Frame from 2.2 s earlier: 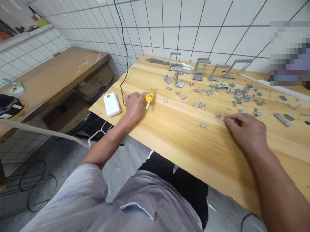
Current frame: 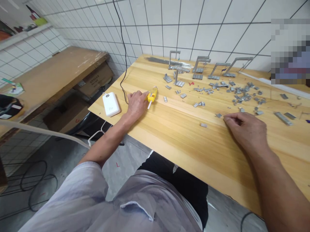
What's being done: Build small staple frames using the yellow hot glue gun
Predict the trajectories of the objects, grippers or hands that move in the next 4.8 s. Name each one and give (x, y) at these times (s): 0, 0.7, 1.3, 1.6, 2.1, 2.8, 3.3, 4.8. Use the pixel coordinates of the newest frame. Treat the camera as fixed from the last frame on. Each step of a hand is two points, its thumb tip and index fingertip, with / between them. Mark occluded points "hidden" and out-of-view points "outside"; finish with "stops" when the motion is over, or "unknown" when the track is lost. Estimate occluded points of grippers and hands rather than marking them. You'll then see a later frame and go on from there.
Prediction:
yellow hot glue gun: (152, 97) (147, 92) (149, 93) (149, 92) (149, 91) (149, 90) (148, 89) hidden

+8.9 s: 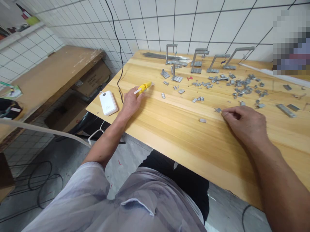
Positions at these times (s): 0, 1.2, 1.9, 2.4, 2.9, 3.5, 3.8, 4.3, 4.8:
yellow hot glue gun: (144, 87) (142, 75) (139, 75) stops
left hand: (145, 93)/(142, 91) (140, 79)/(138, 75) (135, 75)/(133, 72) (137, 69)/(134, 77) (152, 73)/(147, 83) (227, 190)/(206, 175) (217, 190)/(202, 178) (216, 192)/(204, 179) (210, 183)/(210, 178)
right hand: (225, 114)/(223, 114) (225, 113)/(220, 113) (236, 109)/(230, 109) (250, 109)/(239, 104) (226, 109)/(223, 109) (276, 104)/(268, 111) (306, 98)/(298, 104) (277, 102)/(273, 107) (221, 114)/(220, 113)

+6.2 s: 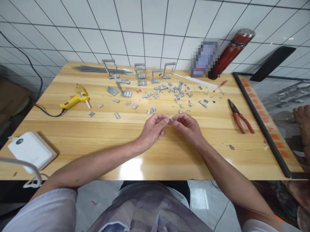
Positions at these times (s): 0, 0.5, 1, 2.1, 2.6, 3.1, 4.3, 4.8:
yellow hot glue gun: (77, 99) (77, 99) (77, 99) (77, 99) (77, 99) (77, 99) (74, 86) (139, 112)
small silver staple block: (170, 121) (164, 112) (164, 114) (160, 117) (160, 118) (165, 112) (161, 116) (163, 114)
left hand: (171, 120)/(166, 121) (166, 111)/(162, 115) (162, 113)/(160, 116) (160, 117)/(157, 121) (160, 117)/(158, 121) (139, 93)/(136, 101) (83, 88)/(72, 86) (136, 116)/(138, 111)
right hand: (173, 121)/(173, 121) (165, 114)/(166, 109) (165, 116)/(164, 115) (161, 117)/(160, 114) (161, 118)/(160, 117) (166, 114)/(163, 111) (163, 117)/(159, 113) (161, 117)/(162, 113)

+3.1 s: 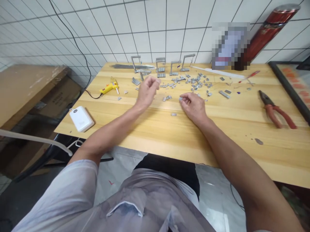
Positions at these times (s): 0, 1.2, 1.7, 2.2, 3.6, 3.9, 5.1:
yellow hot glue gun: (110, 88) (111, 75) (157, 95) (164, 107) (167, 110) stops
left hand: (158, 79)/(155, 86) (116, 78)/(109, 76) (153, 99)/(155, 96) (159, 112)/(164, 105) (158, 110)/(165, 106) (157, 110)/(165, 106) (155, 109)/(165, 104)

